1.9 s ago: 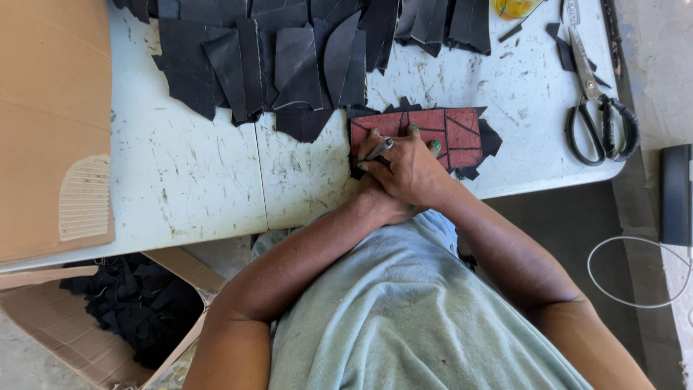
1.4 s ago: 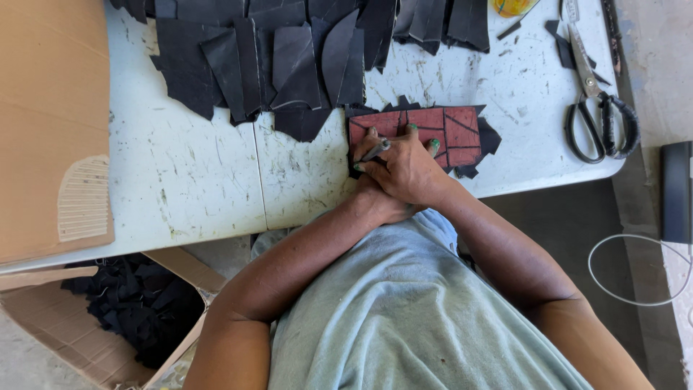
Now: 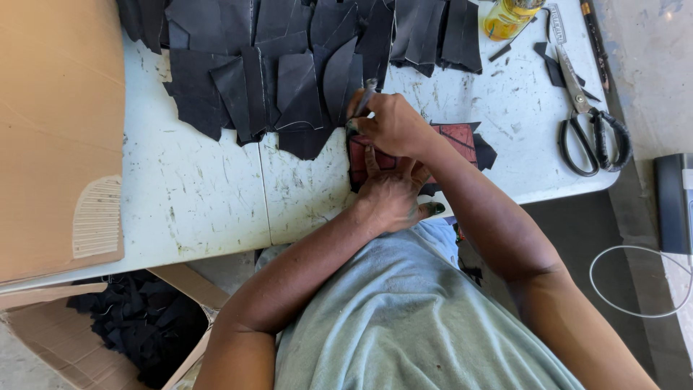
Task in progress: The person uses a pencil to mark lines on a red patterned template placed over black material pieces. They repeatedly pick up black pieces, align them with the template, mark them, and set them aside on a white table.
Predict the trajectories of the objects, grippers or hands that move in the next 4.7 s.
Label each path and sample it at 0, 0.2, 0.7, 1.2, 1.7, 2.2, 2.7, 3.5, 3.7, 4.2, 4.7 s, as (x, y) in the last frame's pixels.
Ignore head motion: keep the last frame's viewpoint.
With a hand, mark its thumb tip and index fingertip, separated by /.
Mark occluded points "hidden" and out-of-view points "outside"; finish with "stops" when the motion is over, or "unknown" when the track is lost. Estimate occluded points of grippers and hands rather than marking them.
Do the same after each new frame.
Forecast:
red patterned template: (414, 154) (432, 143) (411, 154) (414, 157) (416, 166) (431, 168) (435, 158) (465, 71) (402, 173) (472, 62) (472, 62)
gray marking pencil: (363, 102) (355, 109) (354, 97) (424, 88) (508, 104) (514, 129) (575, 124) outside (670, 91) (622, 106) (583, 153)
black leather patchwork piece: (484, 154) (484, 149) (484, 154) (446, 191) (474, 173) (487, 176) (436, 202) (510, 136) (489, 111) (464, 123) outside
left hand: (437, 211)/(430, 157) (433, 211)/(427, 163) (433, 205)/(432, 155) (415, 175)/(432, 151) (420, 173)/(452, 142) (433, 187)/(432, 140) (450, 149)/(441, 116) (407, 101)/(436, 102) (412, 124)/(416, 109) (396, 92)/(411, 86) outside
right hand: (356, 121)/(352, 113) (352, 136)/(353, 126) (352, 123)/(354, 114) (411, 116)/(411, 113) (483, 125)/(483, 120) (517, 152)/(507, 128) (550, 147)/(553, 119) (594, 104)/(592, 86) (578, 95)/(568, 83) (551, 116)/(549, 100) (526, 142)/(523, 131)

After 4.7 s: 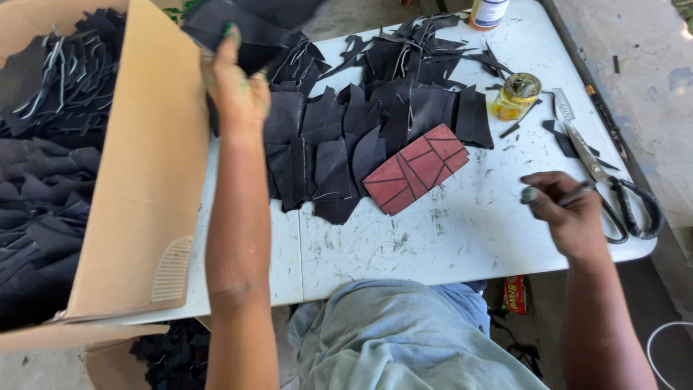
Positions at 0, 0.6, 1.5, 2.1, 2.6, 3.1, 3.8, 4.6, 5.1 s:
red patterned template: (416, 169) (434, 161) (503, 183) (503, 183) (503, 183) (503, 183) (487, 188) (498, 151) (515, 167)
gray marking pencil: (572, 195) (485, 145) (551, 188) (551, 188) (551, 188) (528, 174) (546, 142) stops
black leather patchwork piece: (254, 22) (274, 63) (274, 63) (274, 63) (274, 63) (274, 63) hidden hidden hidden
black leather patchwork piece: (277, 172) (277, 172) (263, 160) (230, 164) (388, 211) (391, 211) (383, 213) (387, 210) (383, 230)
left hand: (230, 34)/(218, 25) (294, 160)/(283, 145) (303, 171)/(281, 162) (206, 191)/(207, 182) (343, 218)/(365, 202) (367, 219)/(364, 207) (353, 219)/(356, 203) (324, 196)/(345, 192) (382, 197)/(390, 192)
right hand: (527, 191)/(525, 183) (467, 160)/(492, 144) (388, 192)/(384, 175) (347, 205)/(335, 161) (422, 201)/(412, 186) (507, 188)/(514, 158) (505, 218)/(482, 156) (509, 187)/(508, 131) (521, 206)/(530, 149)

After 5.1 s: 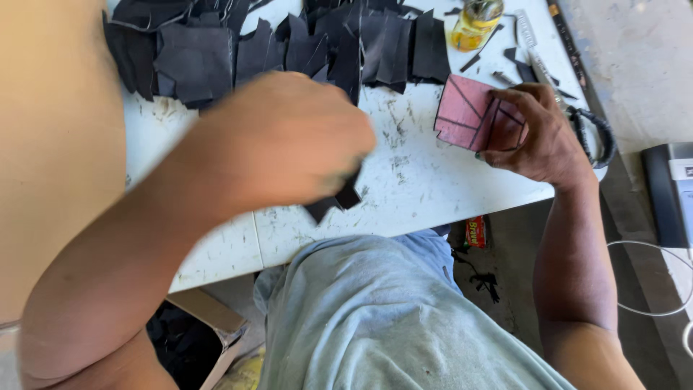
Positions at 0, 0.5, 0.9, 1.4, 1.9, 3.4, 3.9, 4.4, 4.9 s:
red patterned template: (480, 116) (498, 113) (432, 129) (338, 173) (355, 164) (362, 157) (361, 157) (364, 160) (369, 157)
black leather patchwork piece: (336, 197) (355, 168) (355, 168) (321, 140) (354, 133) (358, 121) (356, 125) (359, 127) (363, 122)
left hand: (328, 164)/(337, 158) (286, 162)/(281, 157) (294, 179)/(283, 170) (310, 180)/(305, 164) (302, 178)/(299, 154) (310, 165)/(304, 154) (307, 164)/(305, 150) (308, 165)/(305, 151) (316, 167)/(311, 154)
right hand: (483, 156)/(495, 90) (499, 156)/(518, 91) (445, 169)/(444, 105) (366, 196)/(352, 135) (402, 160)/(398, 144) (412, 143)/(404, 120) (408, 152)/(401, 132) (409, 152)/(403, 131) (416, 148)/(411, 132)

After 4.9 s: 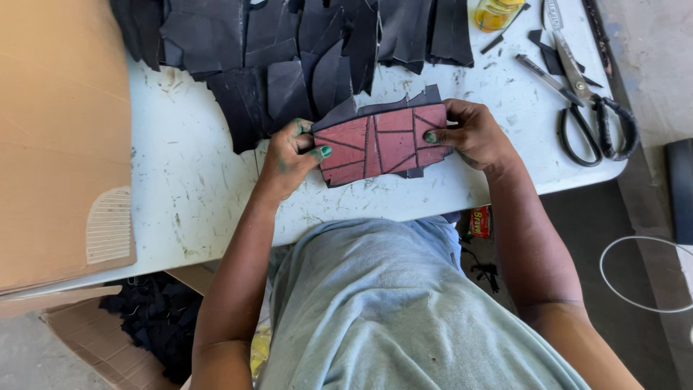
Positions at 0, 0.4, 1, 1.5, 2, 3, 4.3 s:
red patterned template: (382, 143) (487, 100) (451, 115) (367, 156) (398, 143) (408, 140) (399, 140)
black leather patchwork piece: (377, 106) (310, 152) (358, 163) (365, 193) (442, 102) (411, 101) (397, 172)
left hand: (327, 151)/(322, 138) (280, 141)/(293, 132) (286, 153)/(281, 155) (319, 181)/(299, 157) (309, 145)/(346, 121) (351, 145)/(351, 121) (348, 150)/(343, 131)
right hand: (430, 136)/(427, 118) (541, 103)/(541, 90) (512, 105)/(514, 98) (406, 152)/(417, 112) (460, 136)/(467, 100) (468, 132)/(468, 115) (463, 129)/(460, 115)

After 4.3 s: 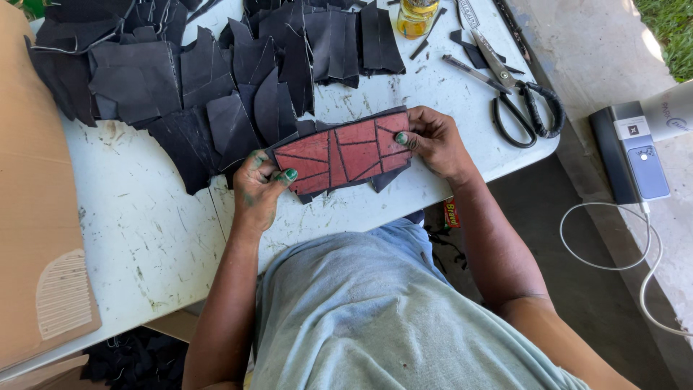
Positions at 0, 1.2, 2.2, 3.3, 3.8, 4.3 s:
red patterned template: (342, 155) (356, 148) (349, 154) (453, 96) (435, 129) (440, 132)
black leather patchwork piece: (346, 186) (366, 183) (357, 190) (331, 181) (320, 179) (321, 194)
left hand: (294, 173)/(286, 155) (303, 166)/(296, 156) (296, 170)/(289, 144) (334, 135)/(340, 133) (278, 196)/(243, 177) (312, 162)/(307, 147)
right hand: (401, 135)/(396, 122) (410, 129)/(404, 111) (392, 146)/(391, 103) (515, 86)/(518, 81) (477, 102)/(486, 85) (345, 161)/(341, 131)

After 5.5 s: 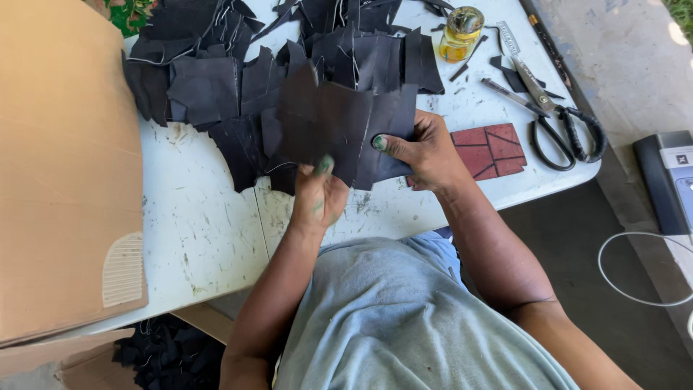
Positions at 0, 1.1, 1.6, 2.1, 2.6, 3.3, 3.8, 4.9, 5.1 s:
black leather patchwork piece: (346, 130) (346, 136) (354, 155) (361, 148) (354, 149) (361, 150) (362, 152) (354, 155) (360, 155)
left hand: (333, 165)/(331, 166) (351, 177)/(348, 184) (346, 185)/(349, 154) (355, 181)/(356, 144) (356, 181)/(356, 143) (358, 183)/(354, 143) (359, 181)/(354, 143) (343, 184)/(347, 159) (344, 184)/(346, 158)
right hand: (377, 139)/(376, 128) (365, 164)/(370, 157) (386, 192)/(386, 165) (368, 178)/(372, 148) (360, 165)/(368, 136) (366, 199)/(372, 165) (380, 216)/(378, 191) (368, 186)/(372, 147) (390, 226)/(384, 203)

